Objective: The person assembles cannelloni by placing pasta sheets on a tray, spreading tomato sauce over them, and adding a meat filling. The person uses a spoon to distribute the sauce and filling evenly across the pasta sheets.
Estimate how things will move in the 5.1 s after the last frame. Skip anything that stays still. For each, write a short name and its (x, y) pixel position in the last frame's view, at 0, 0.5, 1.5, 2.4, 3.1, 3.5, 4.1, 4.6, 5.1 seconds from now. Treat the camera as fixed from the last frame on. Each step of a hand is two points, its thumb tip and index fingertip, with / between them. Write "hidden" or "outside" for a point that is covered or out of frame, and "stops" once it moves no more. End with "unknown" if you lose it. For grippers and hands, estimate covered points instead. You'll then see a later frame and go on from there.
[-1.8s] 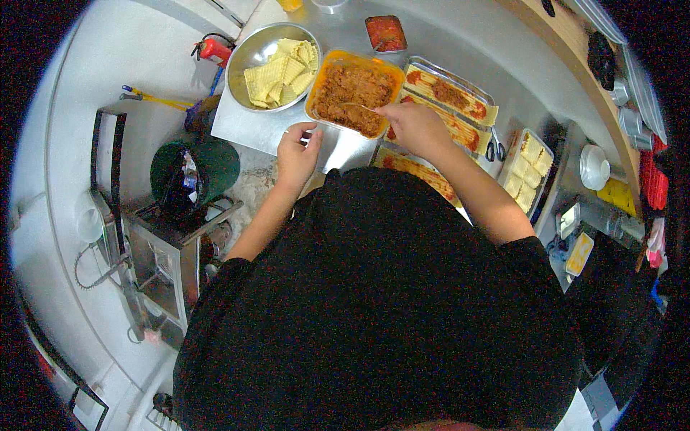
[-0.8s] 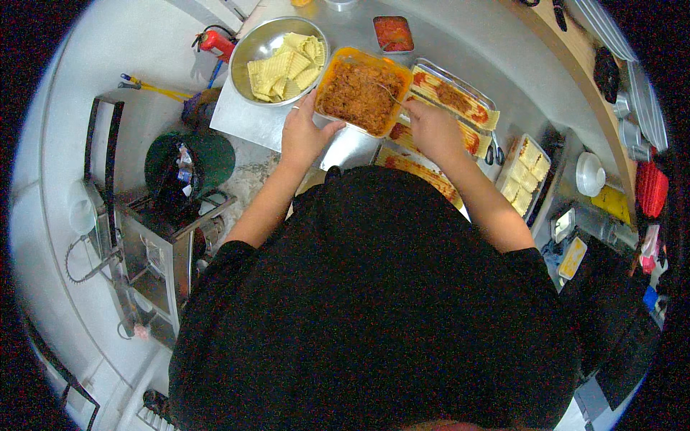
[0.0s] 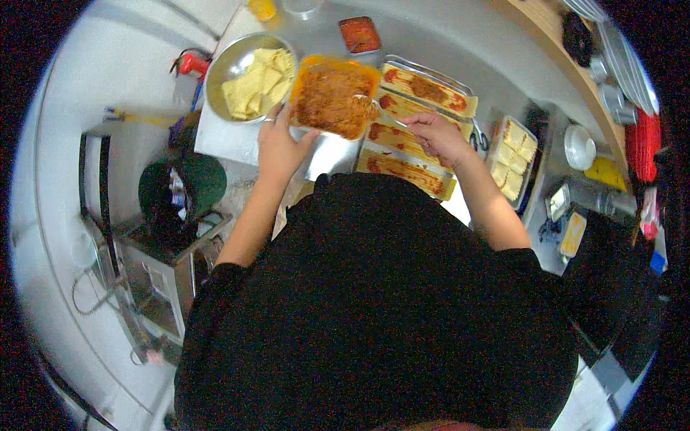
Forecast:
metal spoon: (386, 114) (448, 101) (446, 109) (468, 102) (355, 114) (354, 121) (431, 121) stops
left hand: (314, 131)/(291, 103) (422, 107)/(433, 87) (407, 103)/(413, 90) (384, 118)/(387, 95) (323, 135)/(292, 90) (326, 132)/(296, 89) (361, 149)/(367, 125) (400, 132)/(405, 101) (403, 134)/(409, 108)
right hand: (409, 128)/(403, 128) (457, 113)/(455, 106) (454, 123)/(450, 117) (477, 115)/(474, 111) (367, 125)/(365, 121) (369, 125)/(360, 122) (444, 136)/(439, 130) (437, 131)/(431, 120) (439, 127)/(434, 120)

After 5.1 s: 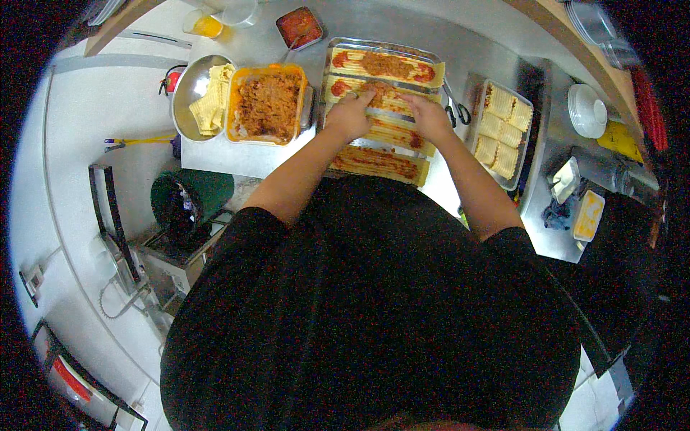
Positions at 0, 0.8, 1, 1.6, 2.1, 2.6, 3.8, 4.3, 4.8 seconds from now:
metal spoon: (395, 95) (401, 96) (403, 101) (405, 103) (406, 104) (404, 82) (355, 96) (414, 99) (411, 98)
left hand: (368, 119)/(371, 89) (375, 118)/(382, 95) (365, 119)/(369, 97) (379, 107)/(375, 83) (376, 105)/(368, 85) (324, 119)/(318, 96) (273, 127)/(263, 103) (383, 120)/(394, 94) (382, 118)/(387, 100)
right hand: (409, 105)/(403, 97) (415, 106)/(407, 97) (420, 118)/(412, 106) (426, 123)/(418, 111) (424, 122)/(417, 109) (421, 108)/(415, 95) (377, 108)/(370, 103) (427, 113)/(423, 105) (432, 117)/(423, 106)

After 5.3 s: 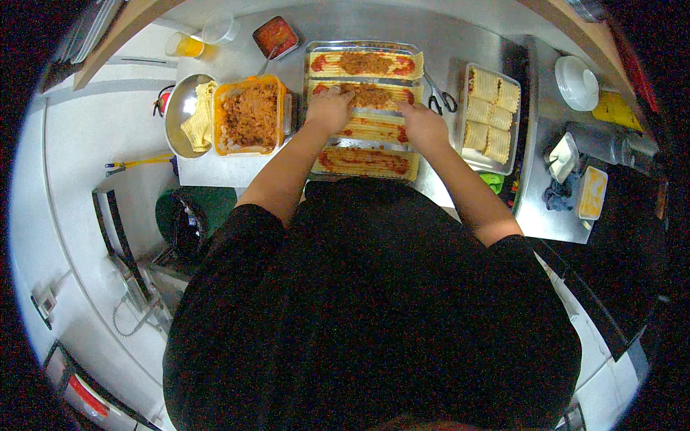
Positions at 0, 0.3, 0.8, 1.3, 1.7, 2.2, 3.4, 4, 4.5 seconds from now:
orange plastic container of meat filling: (250, 115) (250, 115) (250, 115) (258, 113) (264, 108) (262, 109) (249, 114) stops
metal spoon: (390, 101) (390, 102) (390, 95) (286, 91) (264, 109) (272, 128) (379, 125) (375, 121) (378, 119)
left hand: (351, 107)/(351, 92) (349, 104)/(344, 90) (357, 102)/(355, 84) (251, 140)/(221, 117) (257, 146)/(229, 120) (258, 145)/(228, 114) (356, 148)/(356, 116) stops
right hand: (411, 117)/(403, 106) (410, 117)/(403, 107) (412, 114)/(405, 101) (321, 97)/(310, 87) (285, 115)/(279, 109) (279, 131)/(279, 128) (392, 140)/(385, 128) (393, 136)/(384, 124) (400, 139)/(391, 126)

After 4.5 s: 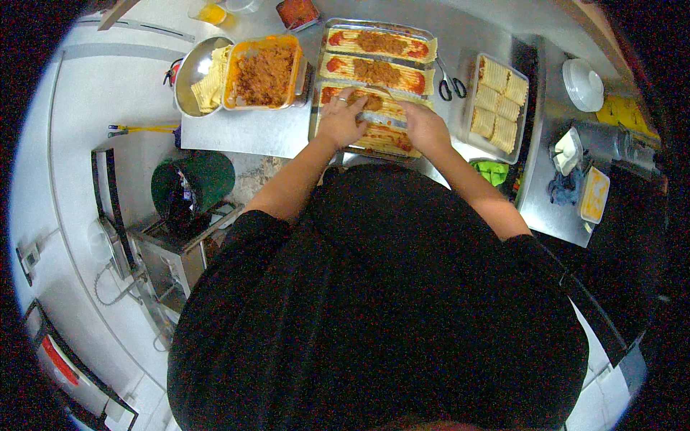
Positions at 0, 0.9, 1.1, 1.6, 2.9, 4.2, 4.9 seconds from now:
orange plastic container of meat filling: (263, 73) (263, 73) (263, 73) (263, 73) (280, 71) (273, 72) (263, 74)
metal spoon: (388, 96) (404, 106) (390, 112) (395, 106) (292, 90) (343, 74) (412, 111)
left hand: (365, 123)/(365, 97) (368, 109)/(362, 91) (361, 107)/(353, 95) (358, 105)/(356, 99) (262, 107)/(250, 95) (263, 96)/(252, 70) (389, 122)/(394, 95)
right hand: (408, 116)/(401, 104) (420, 127)/(415, 118) (410, 123)/(406, 119) (412, 116)/(409, 115) (302, 95)/(300, 92) (362, 84)/(358, 82) (421, 122)/(417, 115)

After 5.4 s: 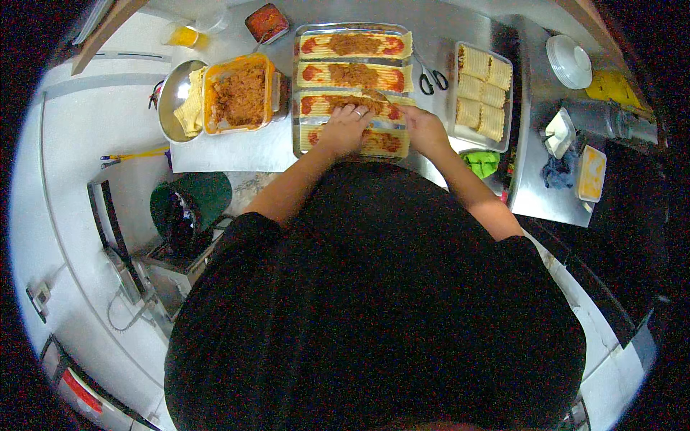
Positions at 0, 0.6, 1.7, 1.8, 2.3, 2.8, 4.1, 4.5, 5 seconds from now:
metal spoon: (388, 102) (380, 110) (280, 88) (265, 91) (280, 104) (373, 94) (386, 91) (394, 83) (402, 81)
left hand: (365, 134)/(369, 112) (343, 130)/(339, 107) (257, 121)/(234, 102) (251, 125)/(222, 105) (256, 126)/(229, 100) (334, 108)/(344, 87) (356, 107)/(359, 83) (367, 90)/(375, 67) (369, 94)/(372, 74)
right hand: (406, 119)/(400, 110) (403, 125)/(392, 111) (311, 89)/(306, 84) (288, 94)/(286, 90) (295, 103)/(296, 100) (389, 101)/(383, 97) (406, 106)/(404, 101) (401, 89)/(400, 86) (408, 94)/(409, 88)

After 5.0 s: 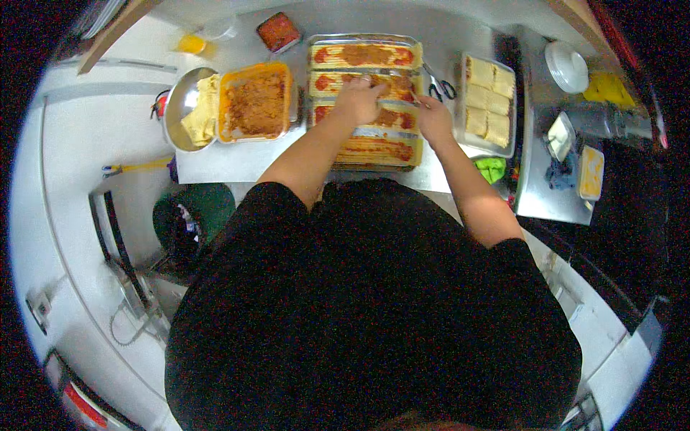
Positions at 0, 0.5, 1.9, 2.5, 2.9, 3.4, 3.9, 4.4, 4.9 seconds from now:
metal spoon: (412, 92) (423, 69) (307, 130) (326, 101) (387, 146) (381, 146) (378, 144) (384, 146) (387, 148)
left hand: (380, 104)/(383, 85) (354, 94)/(344, 75) (272, 149)/(260, 142) (260, 131)/(253, 119) (333, 160)/(338, 135) (358, 170)/(357, 145) (367, 170)/(363, 143) (362, 165)/(359, 141) (359, 169)/(357, 148)
right hand: (418, 104)/(418, 98) (431, 83)/(426, 76) (317, 132)/(313, 127) (342, 109)/(335, 104) (403, 160)/(397, 150) (399, 159)/(390, 150) (400, 159)/(392, 149) (402, 157)/(394, 150) (407, 160)/(396, 149)

